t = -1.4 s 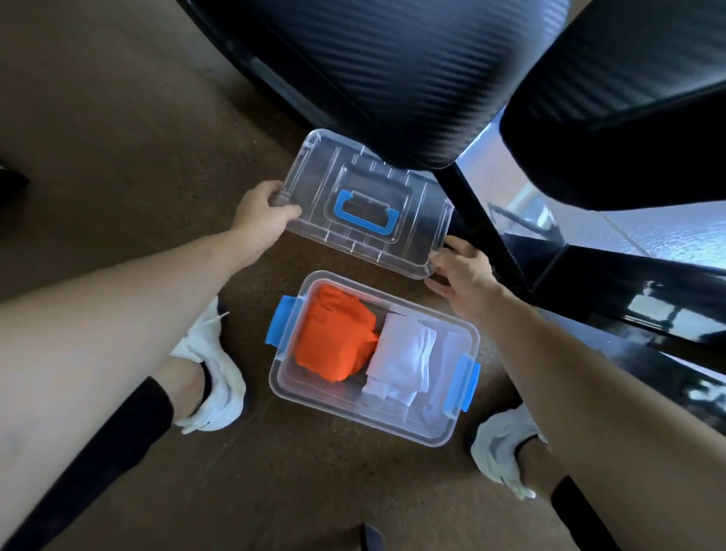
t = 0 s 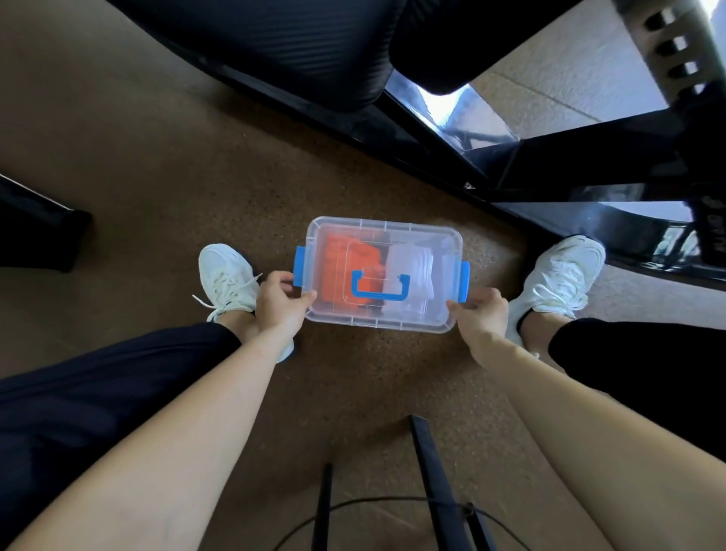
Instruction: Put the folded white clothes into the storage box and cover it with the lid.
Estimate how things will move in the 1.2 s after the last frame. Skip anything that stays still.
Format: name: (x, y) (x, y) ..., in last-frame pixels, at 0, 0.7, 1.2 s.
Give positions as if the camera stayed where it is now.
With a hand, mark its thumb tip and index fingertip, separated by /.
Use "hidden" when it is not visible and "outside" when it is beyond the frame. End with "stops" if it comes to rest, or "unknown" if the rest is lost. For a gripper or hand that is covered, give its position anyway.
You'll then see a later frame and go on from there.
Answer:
right hand: (451, 299)/(474, 293) (451, 300)/(470, 282) (452, 301)/(455, 295)

